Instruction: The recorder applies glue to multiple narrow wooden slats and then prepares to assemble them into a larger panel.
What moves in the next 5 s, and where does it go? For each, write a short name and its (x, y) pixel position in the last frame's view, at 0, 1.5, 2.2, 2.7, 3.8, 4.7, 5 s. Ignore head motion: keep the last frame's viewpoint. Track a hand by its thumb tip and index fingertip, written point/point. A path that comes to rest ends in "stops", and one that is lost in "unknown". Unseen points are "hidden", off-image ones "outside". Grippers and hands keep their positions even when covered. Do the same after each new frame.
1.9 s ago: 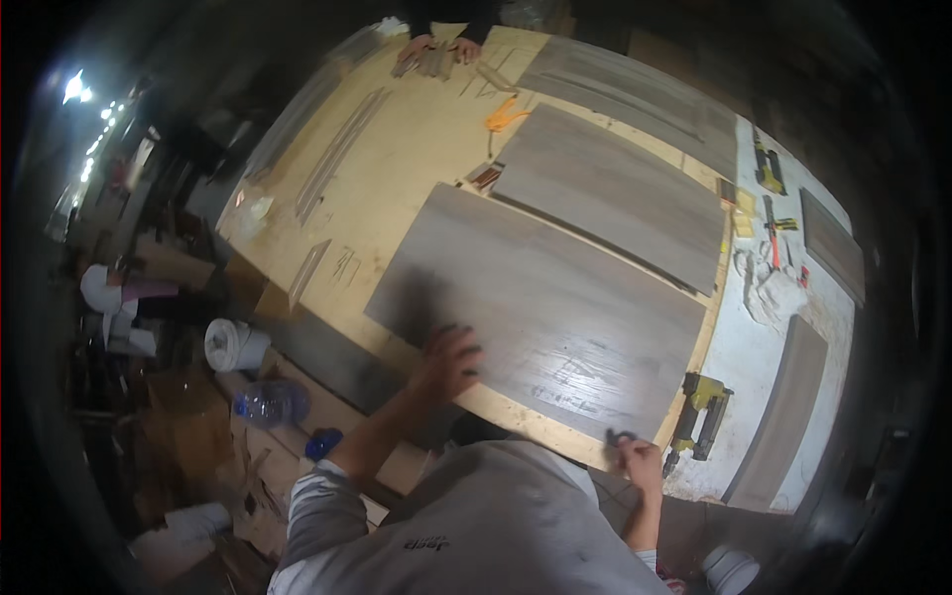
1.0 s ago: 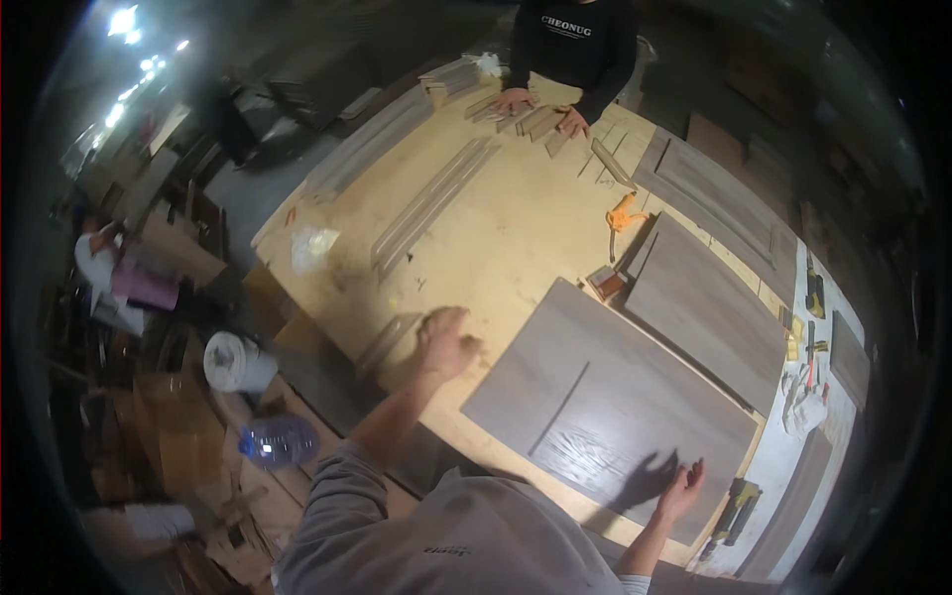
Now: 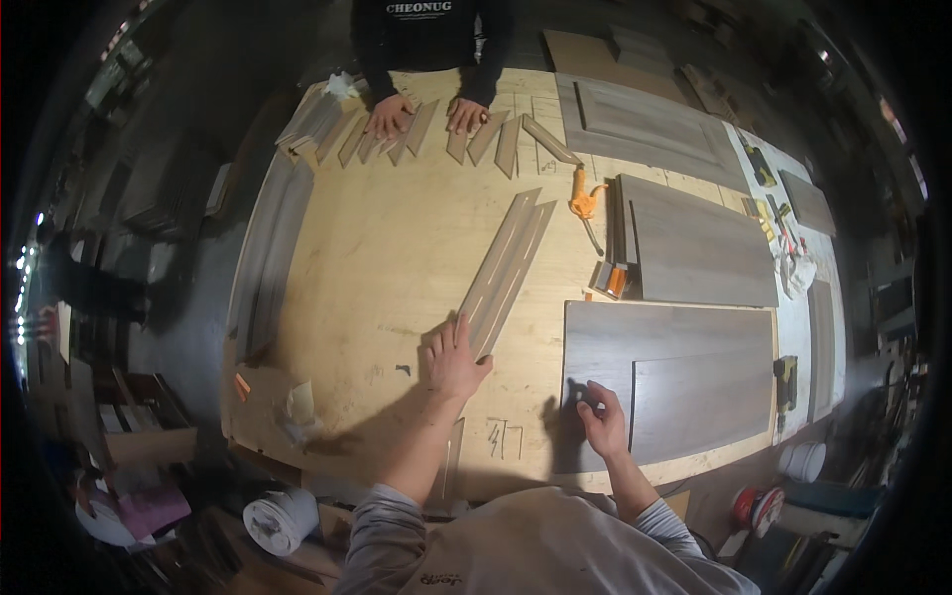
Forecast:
long mitered slat with glue line: (488, 271) (526, 274) (539, 271) stops
long mitered slat with glue line: (509, 277) (549, 275) (559, 279) stops
short mitered slat with glue line: (452, 451) (452, 451) (457, 445) (488, 418) stops
white glue squeeze bag: (302, 403) (302, 403) (302, 403) (302, 403) (333, 402) (418, 335) (504, 313)
left hand: (489, 359)/(459, 315) (519, 374)/(500, 348) (463, 480)/(441, 460) (462, 453)/(442, 432) (310, 423)/(317, 406) (388, 369)/(391, 326) (322, 279)/(306, 249)
right hand: (581, 406)/(590, 384) (546, 362)/(556, 332) (522, 464)/(518, 440) (533, 459)/(540, 437) (317, 420)/(322, 402) (394, 331)/(400, 311) (496, 301)/(498, 286)

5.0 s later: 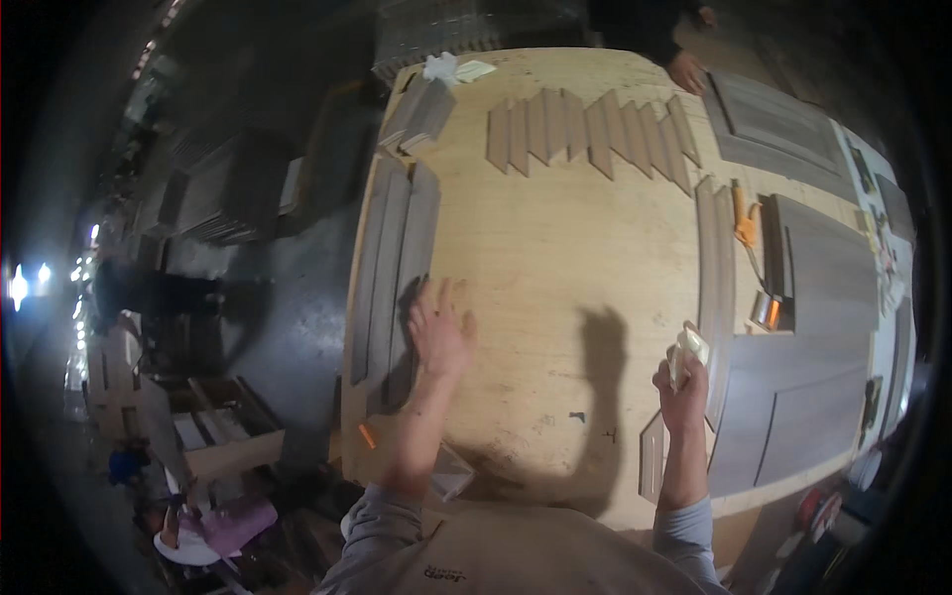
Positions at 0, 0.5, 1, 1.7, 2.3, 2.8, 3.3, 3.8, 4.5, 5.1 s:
white glue squeeze bag: (687, 354) (600, 379) (625, 386) (646, 412) (656, 442) (708, 454) (642, 402) (674, 456) (694, 463) (695, 461)
bunch of long mitered slats: (418, 260) (418, 260) (416, 261) (426, 260) (491, 337) (636, 324) (621, 322) (617, 319) (644, 327) (637, 317)
left hand: (469, 315)/(447, 281) (410, 312)/(392, 281) (418, 311)/(399, 287) (420, 305)/(407, 293) (494, 374)/(485, 352) (636, 348)/(624, 324) (614, 348)/(604, 322) (608, 347)/(601, 323) (639, 335)/(619, 326) (602, 326)/(588, 318)
right hand: (691, 348)/(683, 325) (598, 371)/(586, 362) (626, 380)/(616, 370) (647, 404)/(639, 394) (663, 440)/(653, 433) (717, 449)/(708, 443) (646, 410)/(646, 399) (676, 461)/(678, 448) (705, 459)/(699, 447) (719, 457)/(704, 436)

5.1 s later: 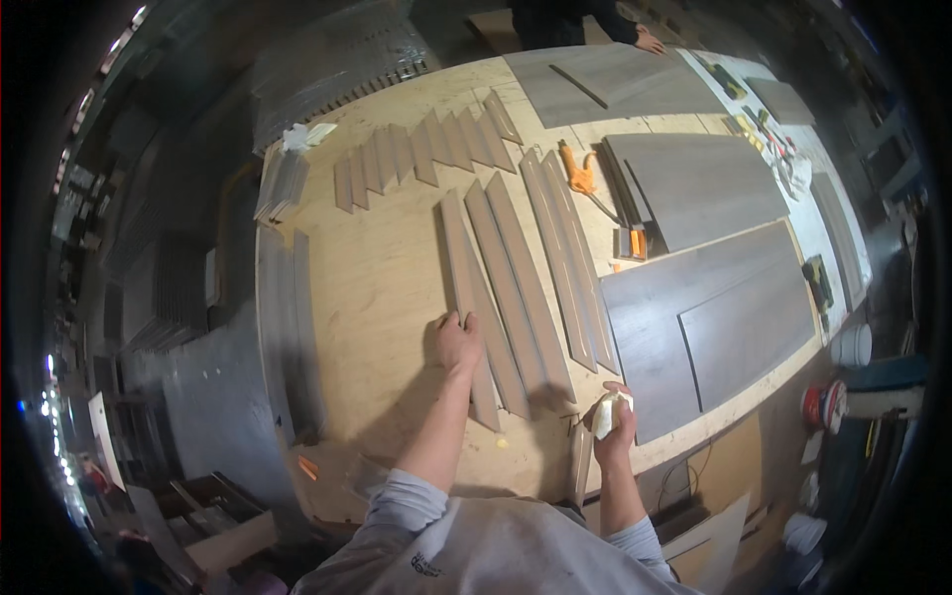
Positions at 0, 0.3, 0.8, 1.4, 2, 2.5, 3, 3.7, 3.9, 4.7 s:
white glue squeeze bag: (608, 412) (606, 412) (605, 411) (600, 392) (534, 414) (507, 422) (533, 427) (545, 424) (531, 421) (535, 429)
long mitered slat: hidden hidden hidden hidden (295, 326) (312, 319) (342, 330) (451, 314) stops
long mitered slat: hidden hidden hidden hidden hidden (303, 320) (320, 325) (320, 325) (325, 336) (407, 329)
left hand: (473, 317)/(461, 314) (459, 322)/(437, 306) (482, 320)/(466, 301) (437, 373)/(426, 358) (334, 375)/(310, 357) (354, 366)/(327, 354) (380, 365)/(350, 343) (395, 357)/(375, 338) (359, 378)/(328, 362) (441, 374)/(419, 350)
right hand: (626, 401)/(607, 386) (627, 396)/(604, 383) (624, 390)/(600, 384) (612, 380)/(595, 369) (547, 394)/(526, 387) (519, 405)/(502, 397) (545, 411)/(532, 404) (558, 408)/(546, 400) (544, 402)/(531, 394) (546, 413)/(533, 403)

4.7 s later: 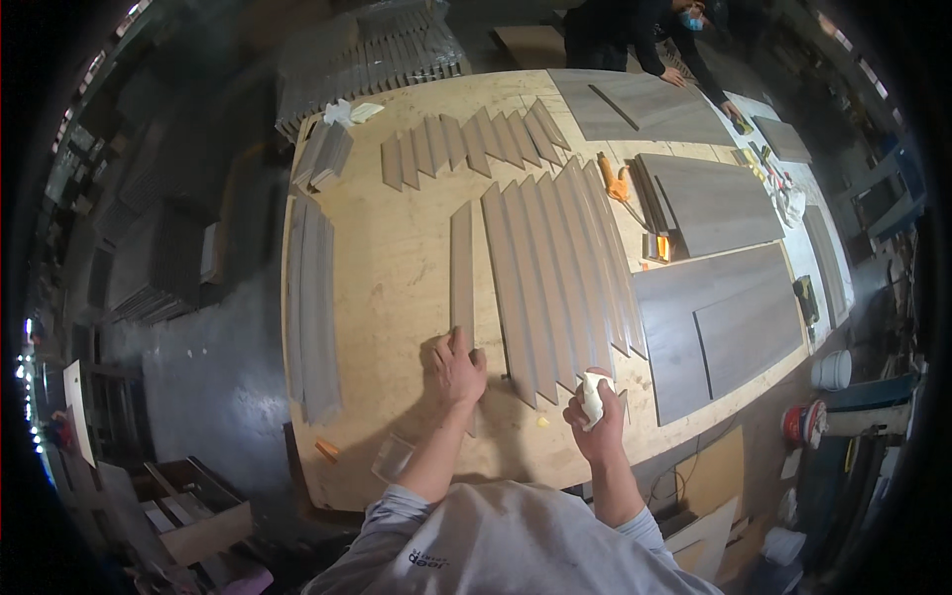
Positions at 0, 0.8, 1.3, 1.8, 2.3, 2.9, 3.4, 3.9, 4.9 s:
white glue squeeze bag: (592, 397) (585, 386) (578, 390) (584, 393) (572, 390) (635, 385) (676, 407) (654, 442) (585, 400)
long mitered slat: (463, 305) (484, 307) stops
pair of long mitered slats: (321, 309) (318, 300) (343, 296) (462, 320) (455, 316) stops
left hand: (482, 355)/(462, 331) (334, 342)/(310, 319) (368, 352)/(349, 330) (458, 341)/(441, 332) (445, 346)/(431, 328) (419, 346)/(407, 332) (445, 374)/(436, 357) (421, 361)/(418, 352) (347, 281)/(333, 256)
right hand: (604, 381)/(590, 373) (593, 369)/(580, 362) (586, 374)/(574, 368) (592, 378)/(582, 373) (580, 373)/(568, 367) (655, 366)/(634, 358) (696, 395)/(681, 382) (672, 431)/(664, 418) (596, 382)/(584, 375)

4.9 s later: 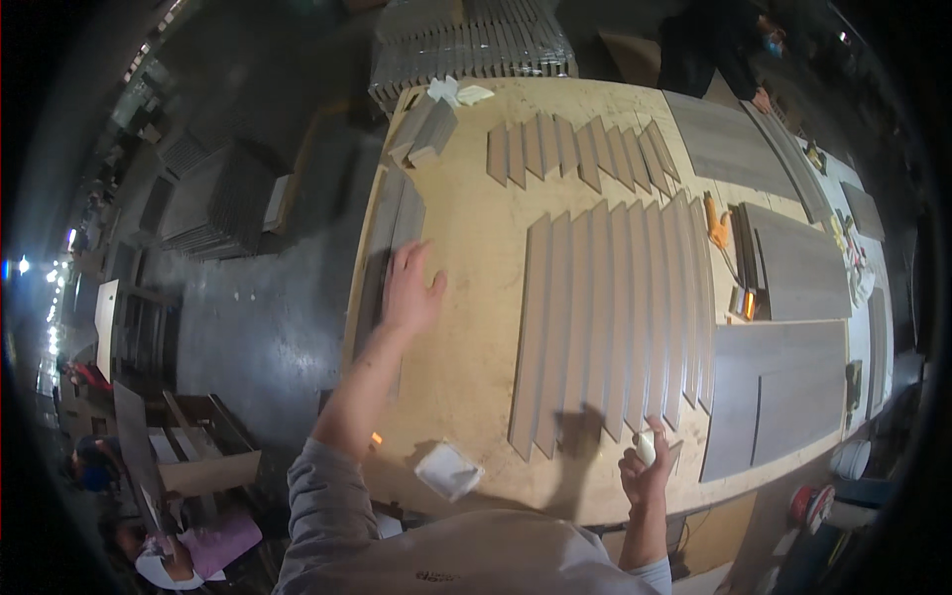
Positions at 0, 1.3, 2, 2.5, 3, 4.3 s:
white glue squeeze bag: (646, 445) (645, 374) (684, 448) (724, 526) (740, 541) (737, 558)
bunch of short mitered slats: (433, 131) (433, 131) (550, 431) (616, 487) (579, 485) (578, 494)
left hand: (436, 273)/(426, 244) (439, 159)/(415, 130) (529, 472)/(537, 451) (610, 516)/(602, 497) (576, 502)/(566, 495) (644, 503)/(629, 480)
right hand: (662, 430)/(651, 420) (656, 359)/(650, 355) (700, 441)/(693, 418) (738, 520)/(735, 498) (754, 538)/(751, 515) (752, 555)/(752, 533)

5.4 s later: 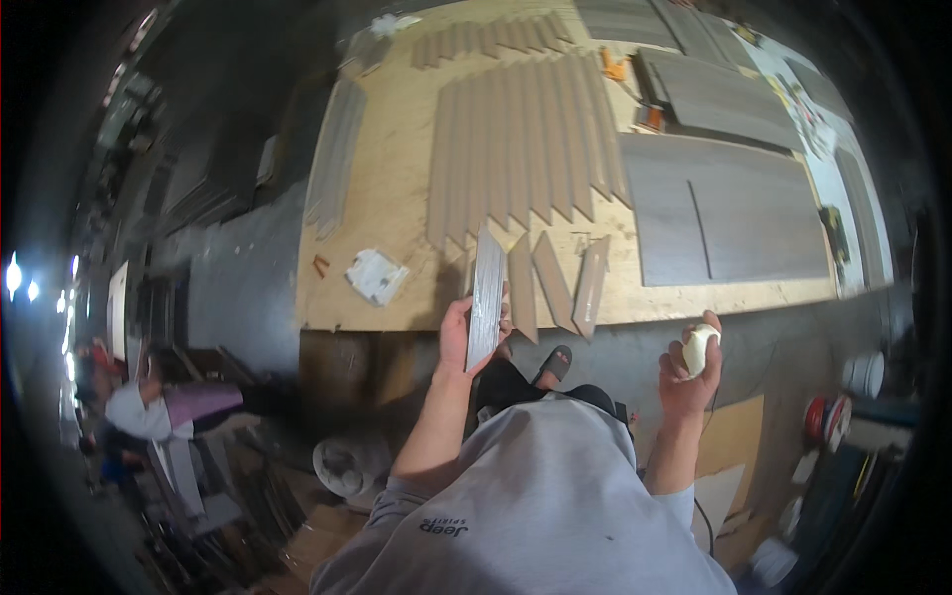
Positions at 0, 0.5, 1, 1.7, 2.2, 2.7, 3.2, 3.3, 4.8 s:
white glue squeeze bag: (698, 350) (665, 309) (530, 274) (539, 267) (524, 270) (513, 270) (495, 276) (495, 273) (872, 334)
short gray slat with white mark: (485, 297) (357, 327) (351, 328) (335, 309) stops
left hand: (469, 297)/(495, 283) (348, 328)/(358, 311) (344, 321)/(349, 315) (340, 311)/(319, 298) (347, 316)/(339, 324) (322, 314)/(316, 316) (330, 284)/(308, 278) (336, 283)/(312, 278) (320, 344)/(319, 339)
right hand: (715, 338)/(706, 312) (679, 294)/(664, 269) (540, 247)/(518, 241) (551, 247)/(534, 237) (532, 249)/(518, 240) (522, 245)/(506, 238) (501, 249)/(486, 244) (501, 250)/(487, 244) (887, 337)/(878, 303)

